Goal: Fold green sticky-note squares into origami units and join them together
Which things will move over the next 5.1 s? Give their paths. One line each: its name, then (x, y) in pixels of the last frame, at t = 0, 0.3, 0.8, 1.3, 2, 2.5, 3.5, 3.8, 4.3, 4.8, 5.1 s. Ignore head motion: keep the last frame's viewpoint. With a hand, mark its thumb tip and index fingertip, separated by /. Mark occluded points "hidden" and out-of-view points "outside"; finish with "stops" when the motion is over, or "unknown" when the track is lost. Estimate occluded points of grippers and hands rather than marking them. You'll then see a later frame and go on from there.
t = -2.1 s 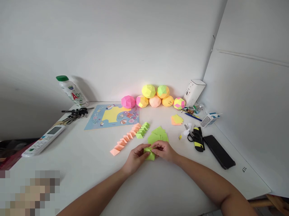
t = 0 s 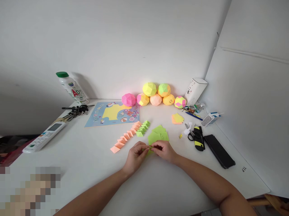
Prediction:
left hand: (149, 149)/(150, 150) (149, 148)/(150, 150) (150, 149)/(150, 151) (150, 150)/(150, 155) (150, 148)/(150, 154) (150, 149)/(150, 154) (150, 149)/(148, 150) (147, 144)/(145, 147) (147, 146)/(144, 145) (149, 148)/(150, 142) (150, 148)/(150, 142)
right hand: (152, 149)/(151, 149) (152, 149)/(151, 150) (152, 150)/(152, 152) (153, 152)/(155, 153) (153, 148)/(154, 152) (153, 148)/(154, 151) (154, 147)/(154, 150) (152, 150)/(152, 146) (153, 147)/(151, 140) (154, 146)/(152, 143) (154, 147)/(152, 145)

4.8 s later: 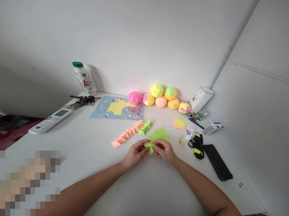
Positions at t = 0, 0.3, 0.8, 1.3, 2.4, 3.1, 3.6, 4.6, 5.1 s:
left hand: (150, 148)/(150, 142) (151, 149)/(151, 143) (151, 149)/(151, 145) (151, 148)/(151, 152) (150, 146)/(148, 153) stops
right hand: (155, 147)/(152, 144) (154, 148)/(152, 145) (153, 150)/(150, 147) (153, 149)/(152, 147) (157, 146)/(156, 148) (154, 153)/(151, 148) (152, 153)/(150, 146) (152, 153)/(150, 149) (151, 153)/(152, 151)

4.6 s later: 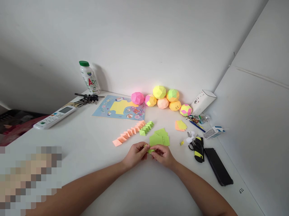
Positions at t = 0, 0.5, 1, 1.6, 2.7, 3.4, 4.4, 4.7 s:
left hand: (151, 145)/(148, 153) (150, 145)/(148, 153) (149, 145)/(147, 152) (150, 146)/(147, 153) (151, 149)/(152, 151) (151, 153)/(156, 150) (152, 152)/(154, 150) (152, 151)/(150, 157)
right hand: (153, 153)/(150, 150) (152, 153)/(152, 152) (152, 155)/(151, 156) (152, 156)/(148, 156) (154, 153)/(149, 154) (152, 150)/(152, 151) stops

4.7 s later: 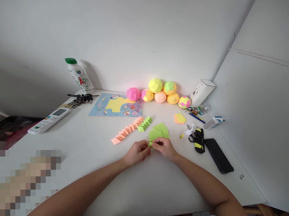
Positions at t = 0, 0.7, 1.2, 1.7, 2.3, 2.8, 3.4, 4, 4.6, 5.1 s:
left hand: (152, 147)/(150, 152) (152, 145)/(149, 149) (152, 143)/(148, 148) (149, 140)/(147, 146) (149, 140)/(151, 143) (150, 142)/(152, 141) (151, 144)/(154, 141) (151, 146)/(153, 142) stops

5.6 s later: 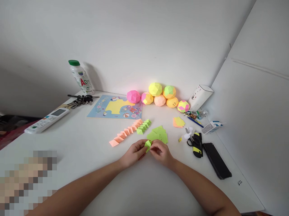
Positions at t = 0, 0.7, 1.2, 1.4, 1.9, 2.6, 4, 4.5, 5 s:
left hand: (149, 146)/(151, 144) (149, 149)/(152, 145) (149, 147)/(151, 144) (149, 148)/(152, 145) (148, 151)/(153, 147) (149, 150)/(153, 145) (149, 145)/(146, 150) (150, 149)/(144, 151) (149, 146)/(151, 144)
right hand: (151, 151)/(151, 149) (150, 150)/(150, 152) (152, 147)/(153, 142) (150, 151)/(150, 150) (151, 154)/(151, 153) (150, 151)/(151, 153) (150, 150)/(153, 157) (152, 150)/(150, 149) (153, 149)/(148, 148)

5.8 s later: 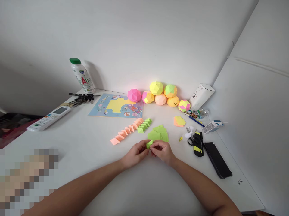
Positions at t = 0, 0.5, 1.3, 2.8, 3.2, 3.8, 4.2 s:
green origami paper piece: (149, 144) (149, 144) (150, 147) (154, 146) (152, 147) (150, 154) (150, 156)
left hand: (150, 149)/(153, 143) (150, 148)/(151, 140) (150, 149)/(152, 141) (143, 159)/(155, 141) (151, 154)/(156, 142) (142, 158)/(154, 137) (142, 158)/(154, 138)
right hand: (151, 149)/(152, 149) (150, 150)/(153, 150) (152, 153)/(155, 152) (156, 150)/(156, 150) (154, 150)/(156, 151) (153, 156)/(151, 156) (153, 156)/(149, 158)

